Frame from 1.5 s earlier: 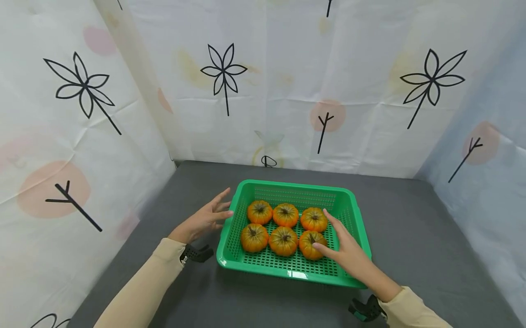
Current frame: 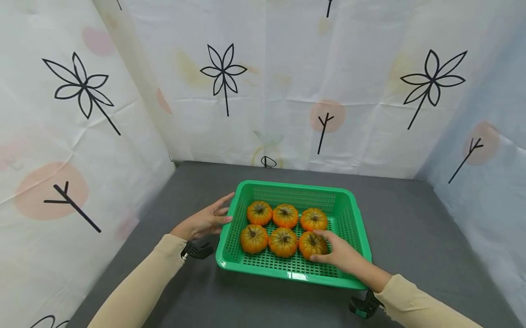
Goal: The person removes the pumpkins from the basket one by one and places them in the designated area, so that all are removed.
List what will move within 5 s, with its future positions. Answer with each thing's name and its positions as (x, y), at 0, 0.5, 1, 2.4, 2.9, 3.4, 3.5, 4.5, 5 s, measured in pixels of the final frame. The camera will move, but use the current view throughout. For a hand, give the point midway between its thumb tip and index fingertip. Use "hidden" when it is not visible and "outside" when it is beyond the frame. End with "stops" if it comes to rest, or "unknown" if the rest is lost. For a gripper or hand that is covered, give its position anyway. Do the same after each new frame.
small orange pumpkin: (312, 246) (313, 249) (312, 257) (312, 258) (312, 258) (313, 258) (315, 257) (340, 221) (365, 207)
right hand: (310, 246) (309, 249) (308, 257) (307, 259) (308, 260) (310, 259) (310, 258) (339, 220) (366, 204)

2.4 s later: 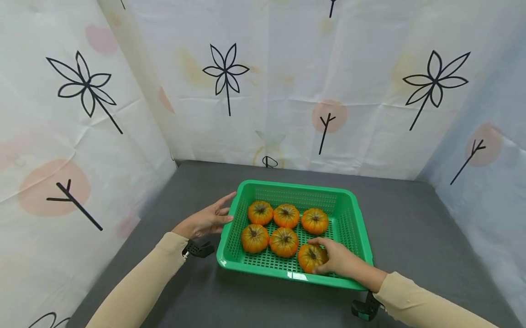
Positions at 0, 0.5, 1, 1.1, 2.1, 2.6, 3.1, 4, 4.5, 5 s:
small orange pumpkin: (313, 258) (313, 258) (314, 258) (316, 257) (341, 222) (366, 207) (385, 207) (383, 218) (379, 222) (379, 225)
right hand: (308, 259) (308, 260) (311, 259) (311, 258) (340, 220) (367, 205) (387, 203) (383, 216) (379, 220) (379, 222)

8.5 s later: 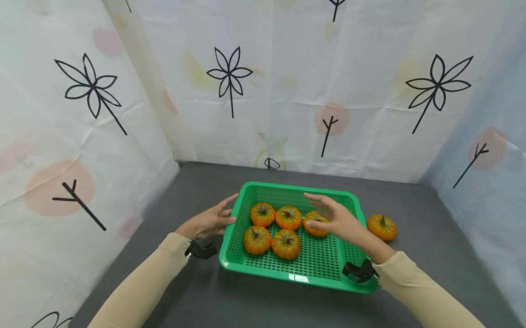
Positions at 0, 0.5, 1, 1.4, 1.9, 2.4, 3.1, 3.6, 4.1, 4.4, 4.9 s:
small orange pumpkin: (286, 244) (286, 244) (286, 244) (285, 246) (285, 247) (285, 247) (288, 240) (300, 225) (322, 209) (337, 201) (361, 198)
right hand: (305, 210) (287, 231) (284, 239) (283, 245) (280, 248) (281, 248) (284, 241) (296, 225) (320, 207) (336, 200) (361, 197)

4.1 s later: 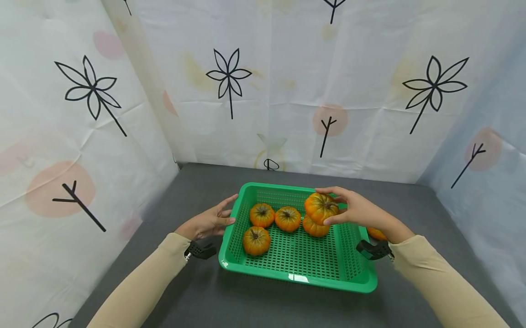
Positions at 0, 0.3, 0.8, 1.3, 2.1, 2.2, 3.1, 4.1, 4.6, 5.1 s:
small orange pumpkin: (321, 209) (336, 201) (359, 198) (381, 207) (413, 224) (415, 225) (413, 235) stops
right hand: (319, 207) (334, 200) (360, 196) (383, 205) (414, 217) (417, 218) (416, 228) (410, 228) stops

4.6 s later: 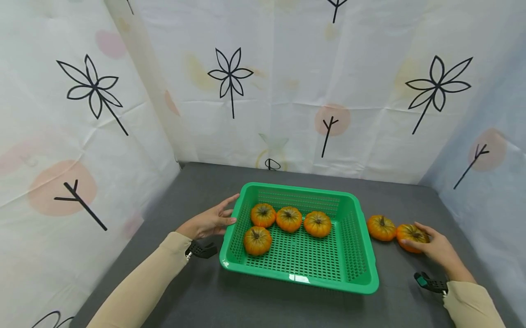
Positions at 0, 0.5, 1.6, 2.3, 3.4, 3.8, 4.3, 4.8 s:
right hand: (412, 230) (412, 230) (423, 224) (401, 205) (320, 203) (290, 210) (264, 227) (260, 227)

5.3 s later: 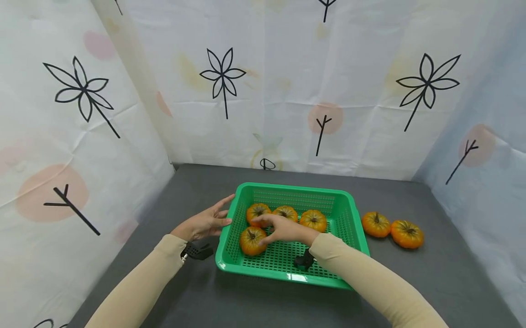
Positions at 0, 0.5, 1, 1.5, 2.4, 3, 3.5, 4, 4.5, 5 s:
small orange pumpkin: (253, 241) (253, 242) (253, 242) (255, 242) (261, 228) (275, 223) (297, 215) (320, 207) (350, 207) (380, 209)
right hand: (253, 232) (252, 240) (249, 243) (251, 244) (256, 229) (269, 226) (292, 217) (316, 208) (346, 207) (378, 208)

